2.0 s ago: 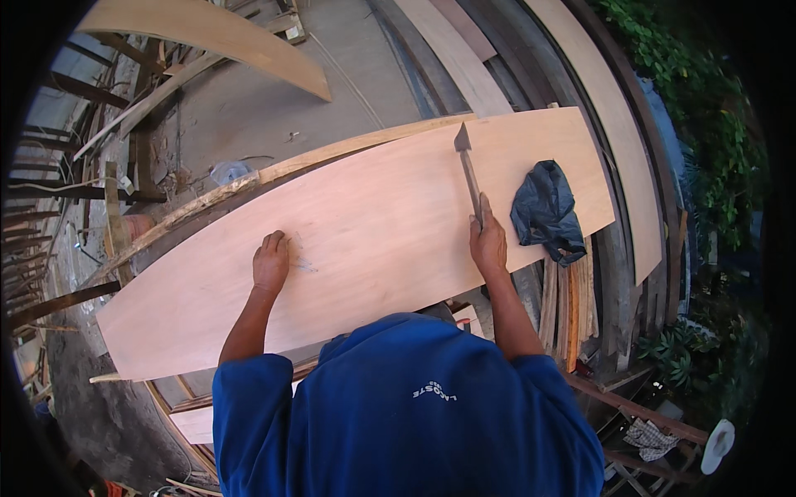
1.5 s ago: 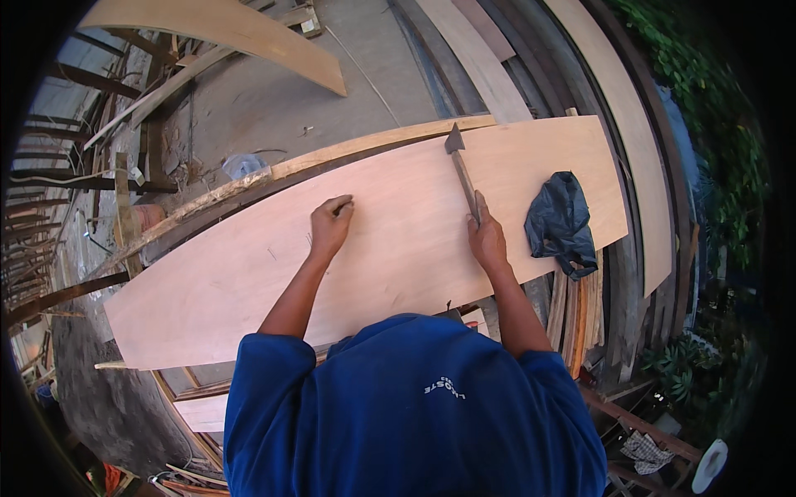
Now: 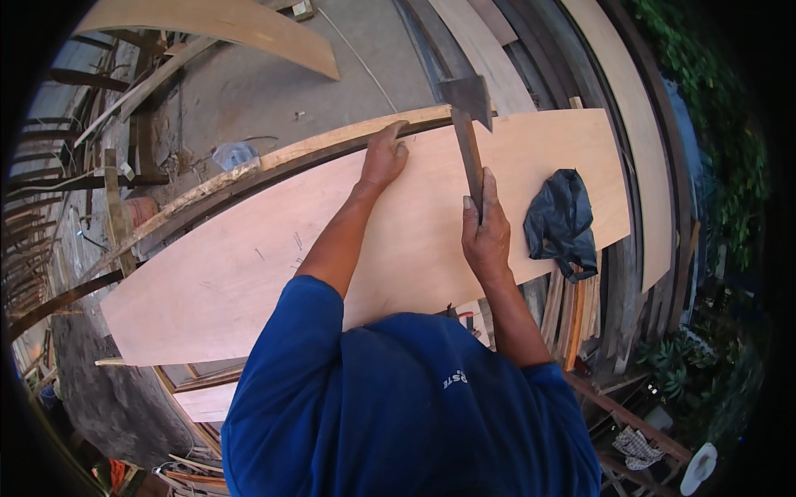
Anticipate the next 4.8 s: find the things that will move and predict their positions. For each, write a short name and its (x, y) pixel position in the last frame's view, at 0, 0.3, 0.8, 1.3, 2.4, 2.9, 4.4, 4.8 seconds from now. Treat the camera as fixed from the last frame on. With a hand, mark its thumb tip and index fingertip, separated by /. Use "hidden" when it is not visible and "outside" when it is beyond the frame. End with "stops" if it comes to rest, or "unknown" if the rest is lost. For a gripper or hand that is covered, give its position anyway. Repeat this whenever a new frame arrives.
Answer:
hatchet with wooden handle: (468, 139) (457, 143) (450, 155) (433, 155) (443, 229) (597, 264) (610, 292) (606, 293)
left hand: (407, 140)/(403, 124) (351, 157)/(335, 149) (297, 193)/(279, 180) (261, 254)/(247, 247) (256, 247)/(252, 248) (425, 167)/(424, 158) (587, 237)/(594, 230) (534, 243)/(554, 229)
right hand: (462, 202)/(481, 168) (465, 201)/(482, 168) (458, 204)/(473, 176) (451, 203)/(460, 174) (457, 277)/(469, 254) (566, 295)/(588, 288) (593, 315)/(607, 307) (586, 310)/(602, 303)

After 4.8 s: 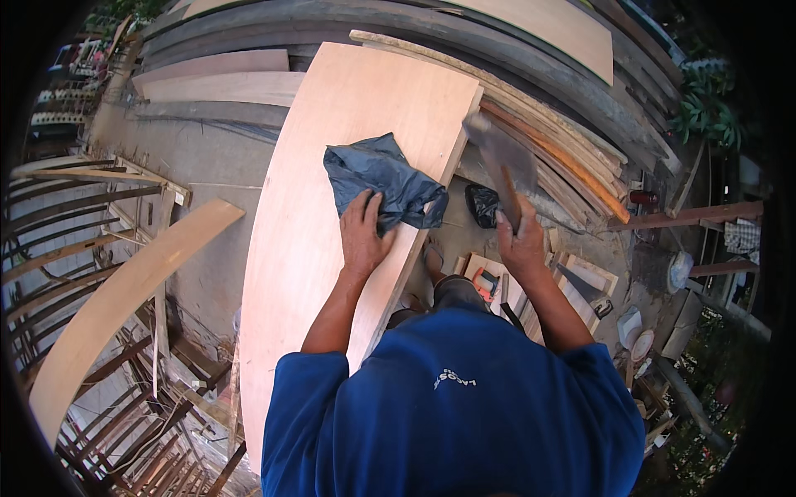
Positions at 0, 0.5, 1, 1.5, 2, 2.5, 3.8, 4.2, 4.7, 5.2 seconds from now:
hatchet with wooden handle: (501, 176) (466, 180) (474, 166) (494, 173) (475, 189) (430, 288) (453, 263) (441, 257) (440, 258) (432, 265)
black plastic bag: (383, 183) (354, 195) (344, 196) stops
left hand: (384, 222)/(379, 197) (293, 234)/(289, 221) (315, 253)/(310, 262) (334, 285)/(311, 273) (287, 357)/(278, 354) (258, 351)/(255, 345) (403, 233)/(402, 227) (406, 230)/(405, 225) (383, 263)/(380, 249) (299, 353)/(282, 351)
right hand: (494, 218)/(507, 191) (494, 225)/(502, 202) (492, 217)/(502, 206) (487, 215)/(497, 204) (484, 231)/(490, 229) (444, 323)/(452, 316) (457, 300)/(466, 297) (453, 304)/(466, 296) (447, 306)/(462, 293) (455, 295)/(468, 286)

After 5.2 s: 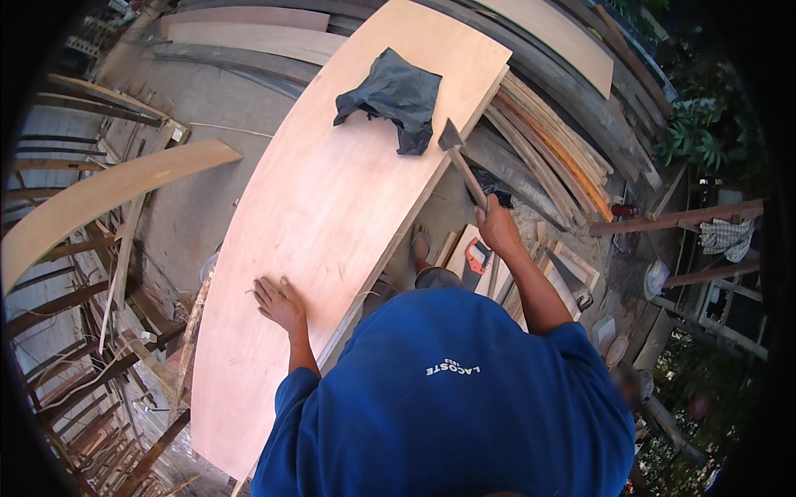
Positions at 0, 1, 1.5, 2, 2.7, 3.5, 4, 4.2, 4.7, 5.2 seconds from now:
hatchet with wooden handle: (464, 170) (472, 141) (459, 167) (458, 245) (422, 235) (481, 225) (467, 239) (423, 222) (436, 238) (491, 256)
small metal nail: hidden hidden (259, 299) (365, 228) (388, 216) hidden hidden hidden hidden hidden
left hand: (285, 277)/(264, 274) (278, 300)/(276, 296) (264, 296)/(260, 292) (364, 231)/(363, 225) (390, 218)/(390, 213) (272, 290)/(249, 281) (264, 300)/(258, 295) (264, 304)/(261, 299) (336, 191)/(336, 181) (409, 83)/(399, 72)
right hand: (483, 201)/(494, 196) (475, 194)/(487, 193) (468, 205)/(481, 202) (456, 279)/(458, 281) (438, 280)/(452, 273) (449, 272)/(461, 258) (445, 270)/(455, 262) (439, 265)/(451, 257) (449, 268)/(460, 258) (498, 291)/(500, 296)

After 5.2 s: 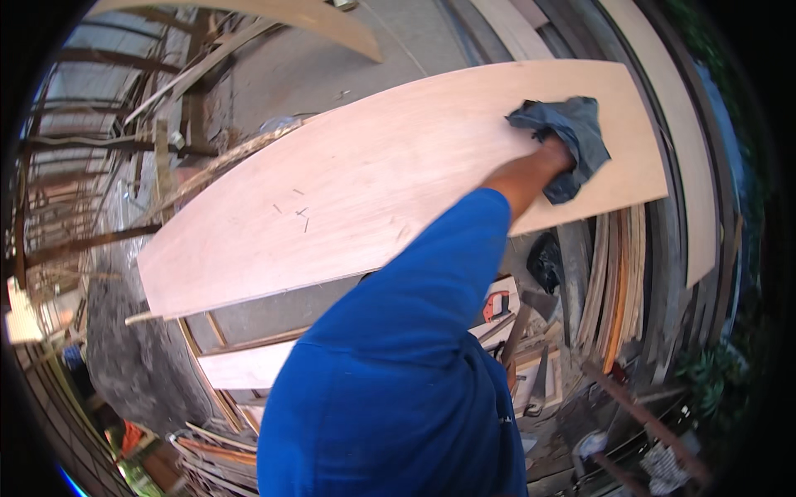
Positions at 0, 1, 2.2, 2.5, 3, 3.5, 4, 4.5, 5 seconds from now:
hatchet with wooden handle: (521, 326) (525, 300) (333, 251) (333, 242) (300, 177) (276, 140) (288, 126) (294, 147) (299, 160)
handful of small nails: hidden (521, 146) (293, 212) stops
small metal nail: hidden hidden (231, 229) (252, 161) (256, 152) (254, 157) (255, 154) (255, 154) hidden
left hand: (586, 145)/(585, 129) (519, 146)/(520, 147) (255, 219)/(262, 215) (280, 154)/(285, 149) (288, 145)/(289, 142) (287, 151)/(290, 138) (257, 164)/(256, 165) stops
right hand: (502, 356)/(499, 361) (508, 330)/(505, 338) (334, 290)/(344, 294) (332, 283)/(346, 285) (303, 220)/(319, 218) (284, 184)/(298, 182) (286, 176)/(300, 172) (285, 180)/(298, 173) (316, 192)/(328, 187)

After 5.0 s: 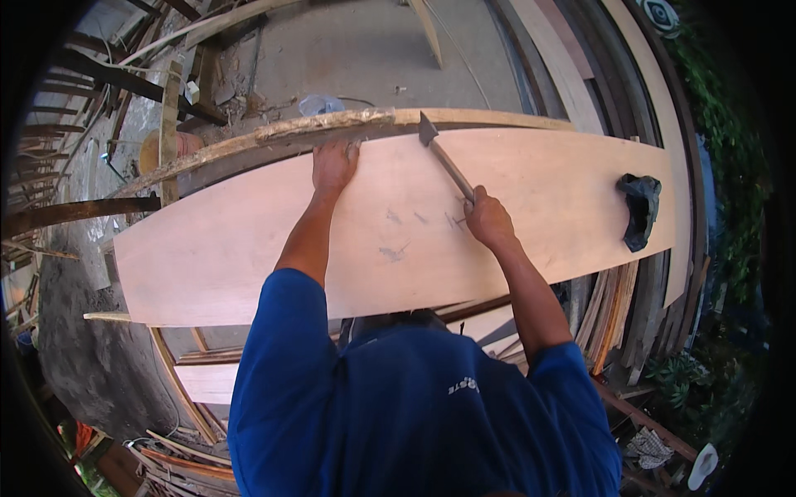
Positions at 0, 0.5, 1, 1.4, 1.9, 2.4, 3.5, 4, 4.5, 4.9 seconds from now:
hatchet with wooden handle: (446, 162) (496, 191) (512, 254) (471, 249) (374, 223) (383, 172) (362, 174) (371, 204) (413, 291) (433, 289)
small metal nail: hidden hidden hidden (353, 185) (325, 151) (355, 153) hidden hidden hidden hidden
left hand: (356, 144)/(347, 144) (410, 166)/(414, 150) (453, 201)/(455, 196) (353, 192)/(354, 183) (324, 152)/(323, 149) (354, 155)/(355, 150) (302, 157)/(298, 156) (308, 155)/(306, 150) (389, 220)/(394, 208) (394, 219)/(395, 217)
right hand: (467, 204)/(479, 201) (500, 233)/(510, 233) (500, 288)/(506, 289) (464, 286)/(465, 296) (373, 265)/(378, 274) (375, 225)/(390, 230) (363, 215)/(379, 215) (372, 252)/(388, 255) (392, 332)/(395, 334) (410, 319)/(408, 328)

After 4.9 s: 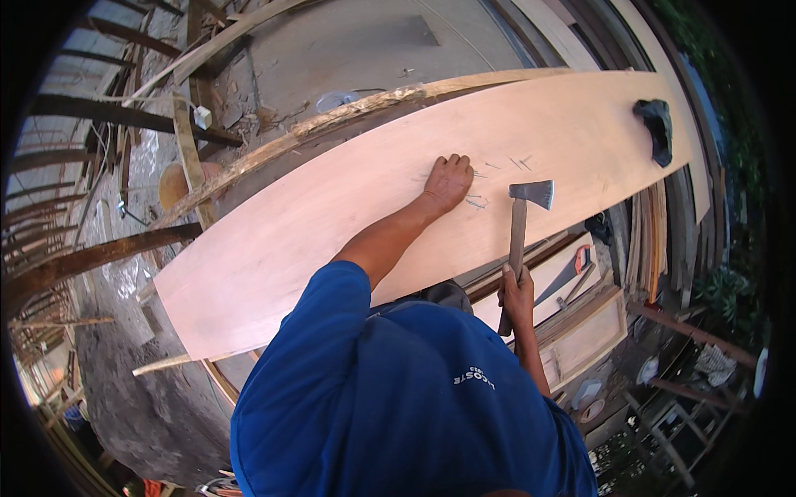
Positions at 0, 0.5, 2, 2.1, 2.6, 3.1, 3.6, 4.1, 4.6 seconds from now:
hatchet with wooden handle: (519, 230) (513, 210) (464, 177) (467, 177) (452, 168) (383, 153) (398, 131) (372, 159) (372, 172)
small metal nail: hidden hidden (327, 169) (330, 168) (342, 162) (343, 155) (344, 153) hidden hidden
left hand: (464, 175)/(463, 174) (472, 171)/(473, 172) (321, 166)/(318, 163) (325, 166)/(319, 161) (335, 161)/(334, 156) (338, 159)/(337, 154) (324, 160)/(320, 157) (323, 155)/(322, 160) (311, 159)/(310, 150)
right hand: (506, 264)/(505, 275) (504, 248)/(503, 261) (441, 217)/(450, 218) (442, 217)/(451, 218) (436, 209)/(446, 212) (399, 194)/(410, 186) (390, 186)/(400, 174) (388, 195)/(400, 190) (403, 211)/(414, 205)

